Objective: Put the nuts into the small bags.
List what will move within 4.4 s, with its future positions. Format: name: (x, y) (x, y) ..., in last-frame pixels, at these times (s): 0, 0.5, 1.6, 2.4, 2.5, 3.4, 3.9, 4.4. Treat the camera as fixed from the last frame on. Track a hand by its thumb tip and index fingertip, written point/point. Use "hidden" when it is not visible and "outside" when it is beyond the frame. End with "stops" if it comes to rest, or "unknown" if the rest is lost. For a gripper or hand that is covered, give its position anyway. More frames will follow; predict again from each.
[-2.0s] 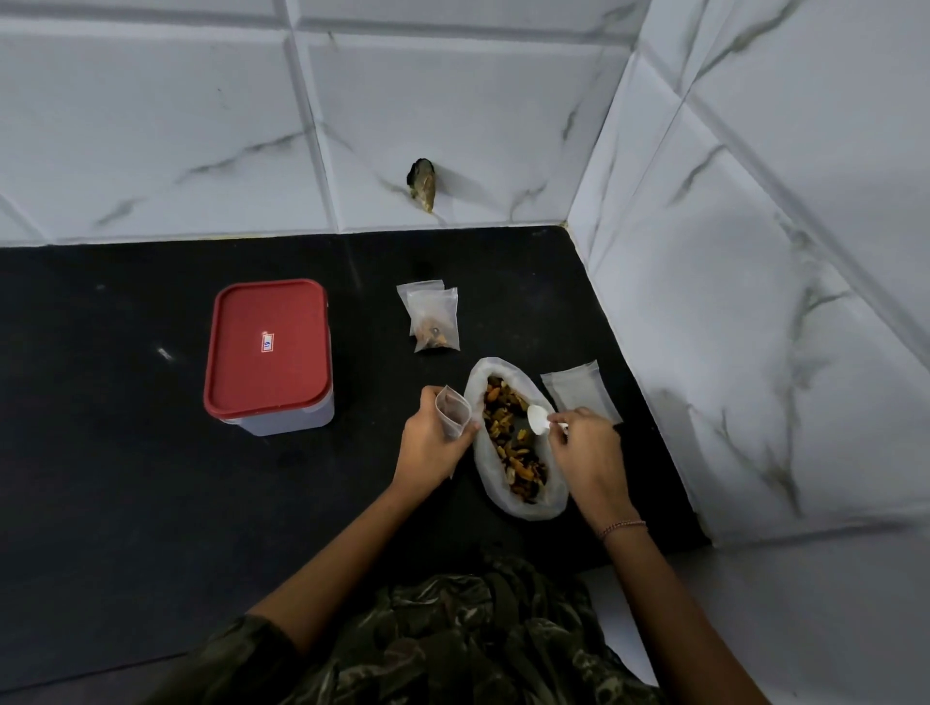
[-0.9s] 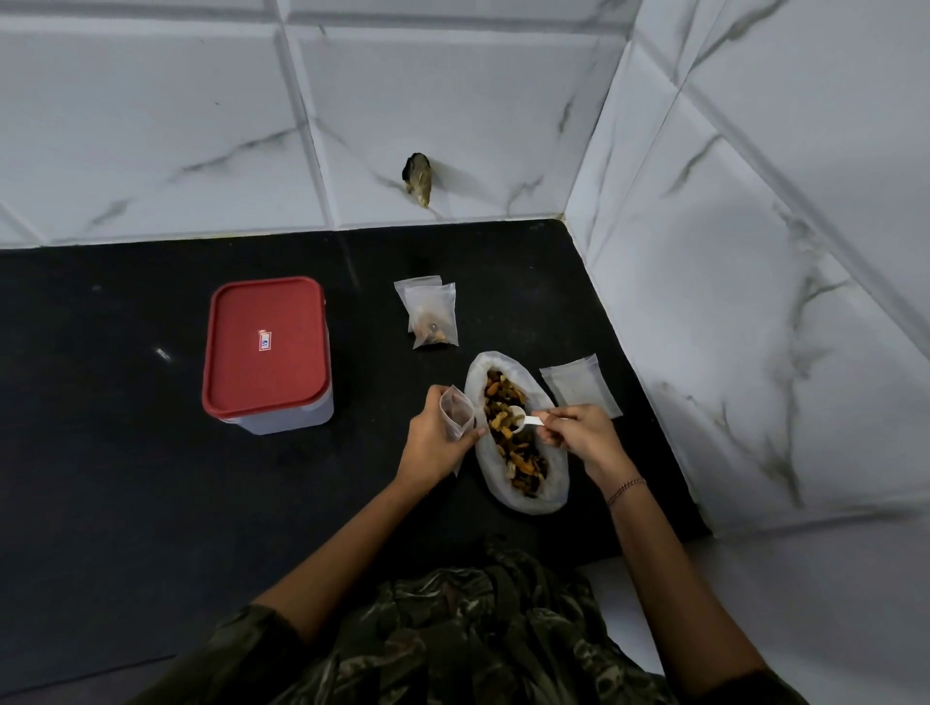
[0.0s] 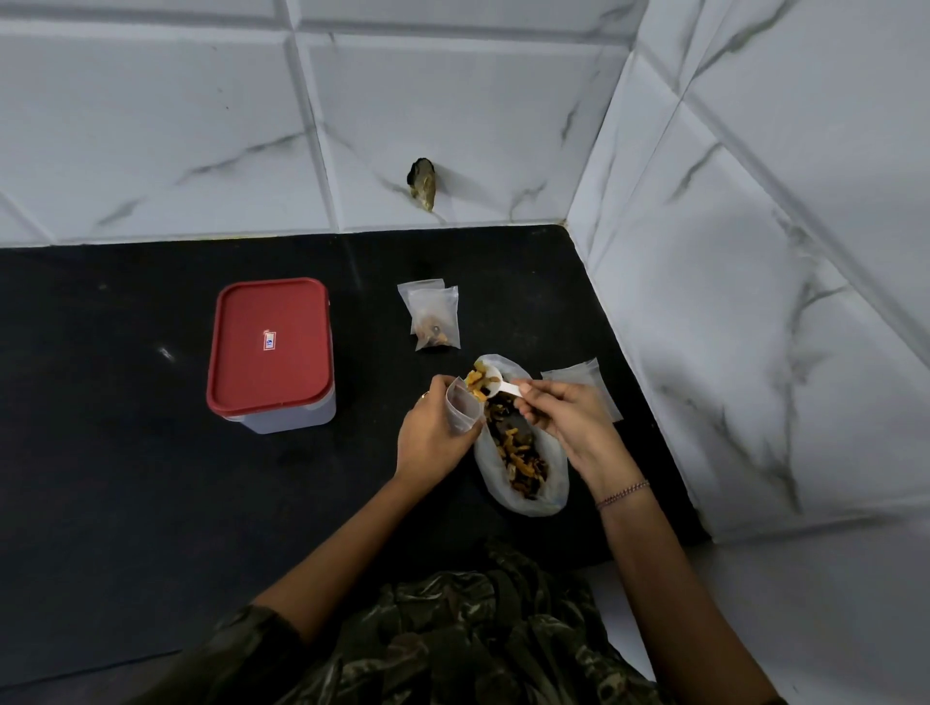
white plastic measuring spoon: (497, 384) (472, 391) (498, 409) (510, 423) (512, 422) (529, 412) (473, 402) (441, 402)
small clear zip bag: (464, 407) (459, 400) (469, 422) (471, 426) (470, 427) (461, 427) (449, 413) (437, 401)
left hand: (486, 415)/(459, 383) (488, 402)/(457, 376) (493, 435)/(464, 403) (490, 432)/(472, 411) (490, 432)/(471, 410) (485, 437)/(465, 407) (478, 418)/(453, 391) (464, 407)/(434, 383)
right hand: (520, 390)/(512, 385) (492, 395)/(486, 384) (513, 448)/(502, 413) (527, 421)/(520, 422) (530, 422)/(525, 420) (549, 420)/(540, 418) (494, 403)/(489, 396) (465, 418)/(457, 401)

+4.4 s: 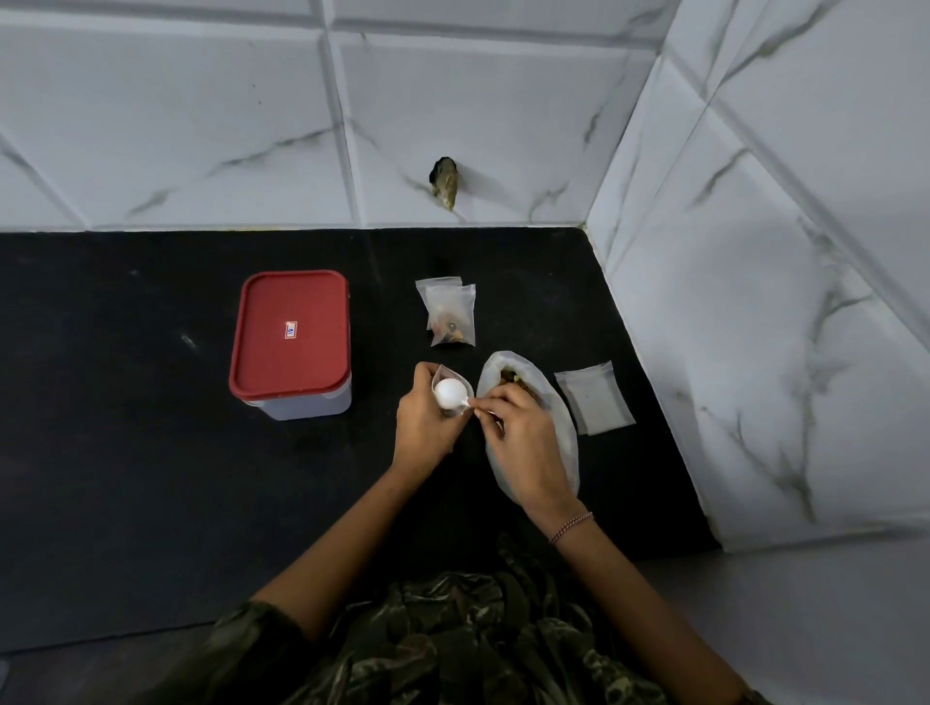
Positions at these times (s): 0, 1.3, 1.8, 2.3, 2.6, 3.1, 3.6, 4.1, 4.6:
white plastic measuring spoon: (456, 395) (442, 441) (448, 447) stops
small clear zip bag: (452, 395) (400, 401) (403, 388) (435, 368) (441, 370) (436, 363) (437, 354) stops
left hand: (478, 402)/(449, 377) (427, 404)/(395, 381) (432, 389)/(397, 366) (451, 358)/(415, 338) (417, 340)/(427, 350) (415, 331)/(419, 328) (421, 327)/(422, 326) (422, 323)/(422, 324) (428, 323)/(429, 324)
right hand: (479, 413)/(472, 396) (436, 475)/(444, 447) (451, 448)/(458, 423) (446, 396)/(443, 385) (449, 379)/(446, 365) (437, 335)/(439, 335) (434, 330)/(438, 323) (448, 330)/(440, 325) (450, 328)/(445, 325)

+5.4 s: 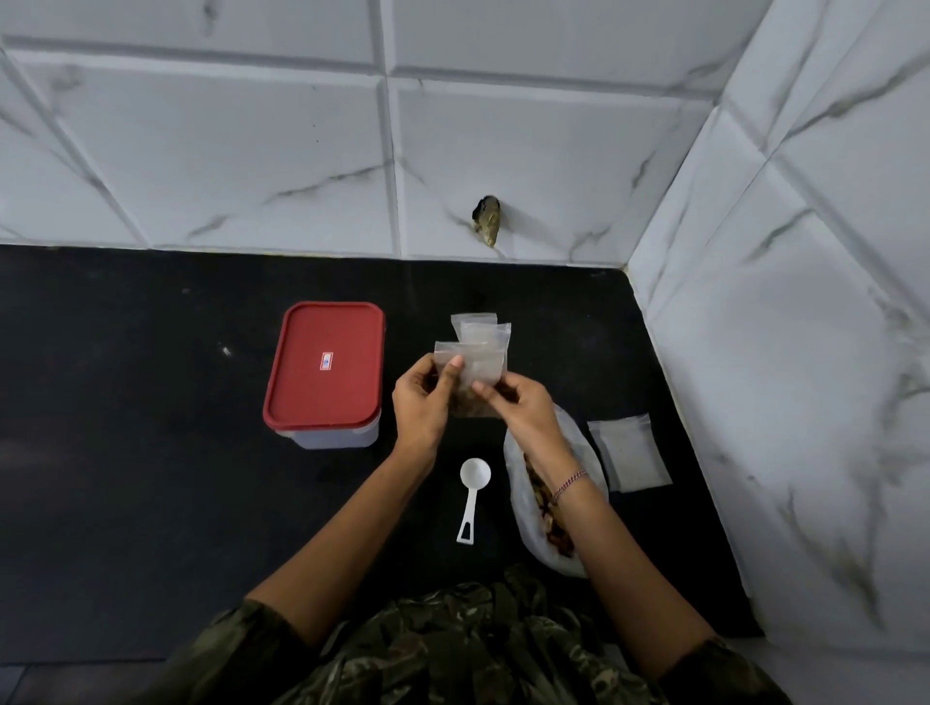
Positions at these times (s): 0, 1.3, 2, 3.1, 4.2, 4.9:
small clear zip bag: (471, 378) (490, 368) (486, 376) (487, 364) stops
small clear zip bag: (629, 452) (629, 452) (629, 452) (629, 452) (637, 454) (623, 412)
left hand: (459, 361)/(464, 365) (471, 372)/(455, 365) (477, 384)/(474, 341) (545, 398)/(534, 365) (637, 448)/(613, 439) (587, 403)/(589, 405)
right hand: (473, 381)/(472, 378) (509, 372)/(521, 356) (498, 391)/(483, 345) (555, 399)/(551, 360) (664, 455)/(665, 451) (643, 416)/(641, 418)

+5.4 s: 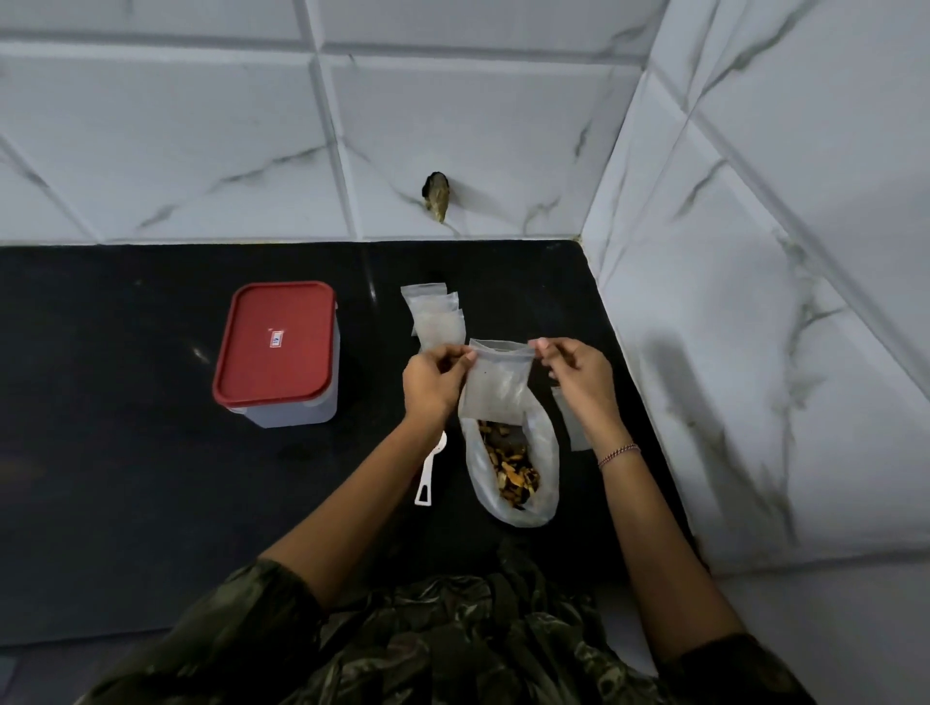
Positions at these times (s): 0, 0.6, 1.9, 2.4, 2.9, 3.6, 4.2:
white plastic measuring spoon: (430, 459) (430, 459) (430, 459) (430, 459) (430, 459) (425, 461) (502, 400)
small clear zip bag: (496, 382) (453, 377) (419, 372) (406, 381) (402, 401) (391, 434) (441, 424)
left hand: (471, 352)/(473, 351) (454, 345)/(433, 351) (441, 384)/(436, 357) (442, 393)/(430, 362) (438, 409)/(427, 375) (425, 441)/(411, 410) (467, 433)/(453, 414)
right hand: (539, 339)/(534, 342) (455, 361)/(456, 354) (408, 389)/(403, 367) (406, 402)/(406, 378) (403, 412)/(409, 401) (416, 460)/(428, 430) (515, 404)/(511, 393)

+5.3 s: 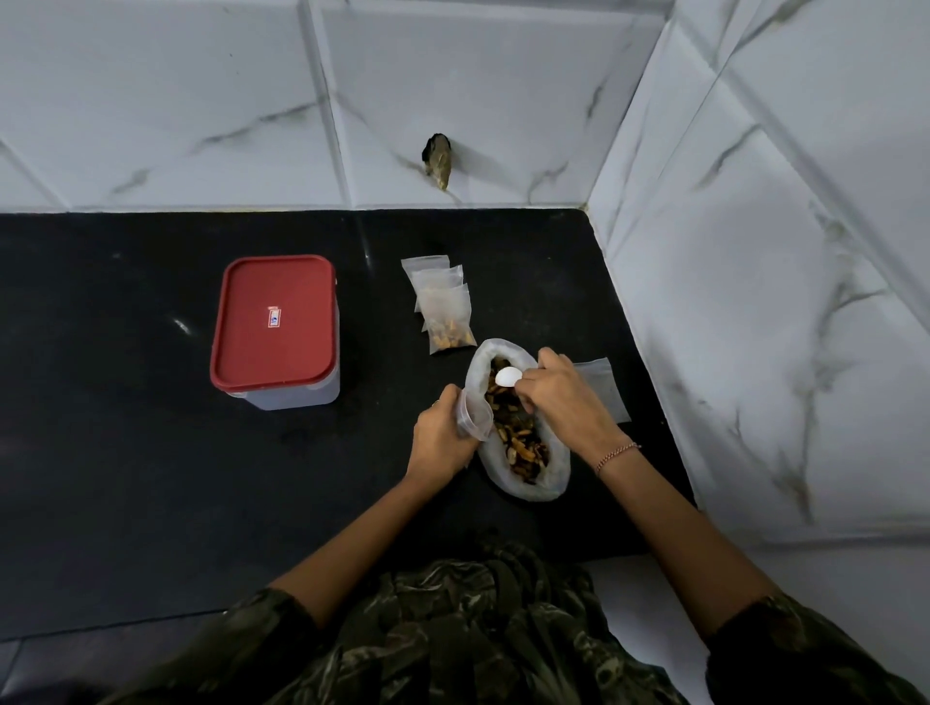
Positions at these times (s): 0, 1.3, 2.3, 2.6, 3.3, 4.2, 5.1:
white plastic measuring spoon: (510, 376) (515, 393) (542, 390) (514, 378) (522, 401) (493, 380) (431, 388)
small clear zip bag: (472, 416) (469, 421) (453, 414) (461, 422) (463, 426) (452, 401) (437, 381)
left hand: (489, 425)/(468, 414) (492, 435)/(465, 413) (483, 430)/(457, 395) (489, 433)/(465, 402) (492, 438)/(468, 410) (483, 416)/(457, 384) (451, 398)/(439, 381)
right hand: (531, 409)/(531, 402) (528, 383)/(518, 387) (556, 389)/(571, 385) (527, 380)/(519, 380) (528, 393)/(533, 389) (511, 382)/(532, 376) (447, 426)/(430, 417)

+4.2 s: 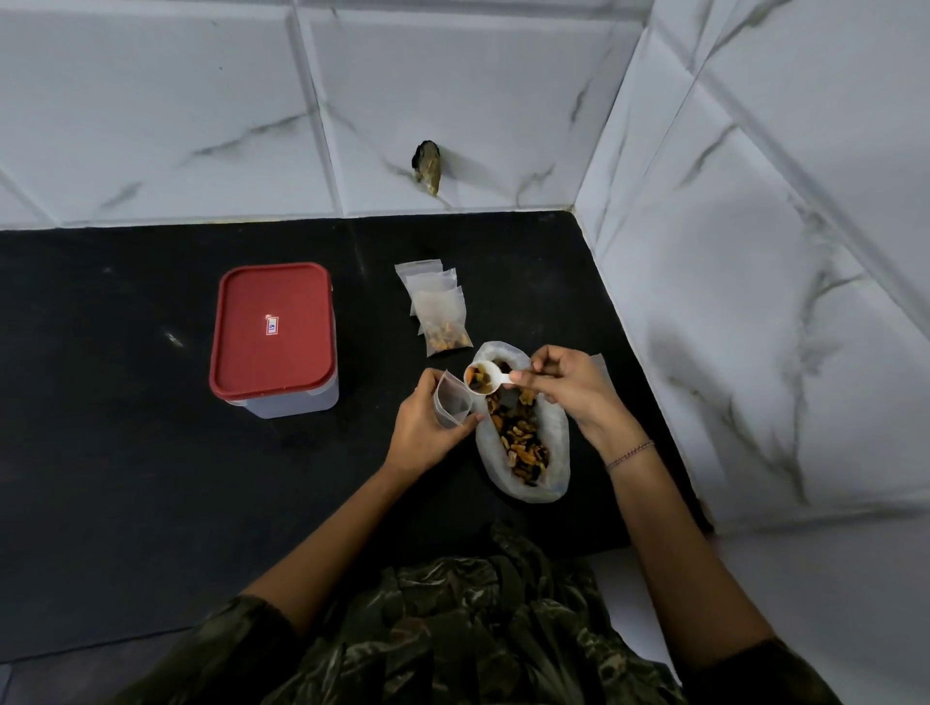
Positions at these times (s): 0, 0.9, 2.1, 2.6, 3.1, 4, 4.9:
white plastic measuring spoon: (493, 378) (432, 387) (532, 406) (535, 407) (540, 415) (508, 411) (513, 391)
small clear zip bag: (452, 401) (438, 381) (456, 422) stops
left hand: (483, 414)/(456, 384) (452, 398)/(439, 381) (479, 424)/(468, 402) stops
right hand: (510, 379)/(531, 372) (450, 424)/(433, 416) (535, 389)/(533, 382) (545, 380)/(541, 371) (548, 392)/(544, 384) (522, 414)/(510, 405) (522, 369)/(515, 368)

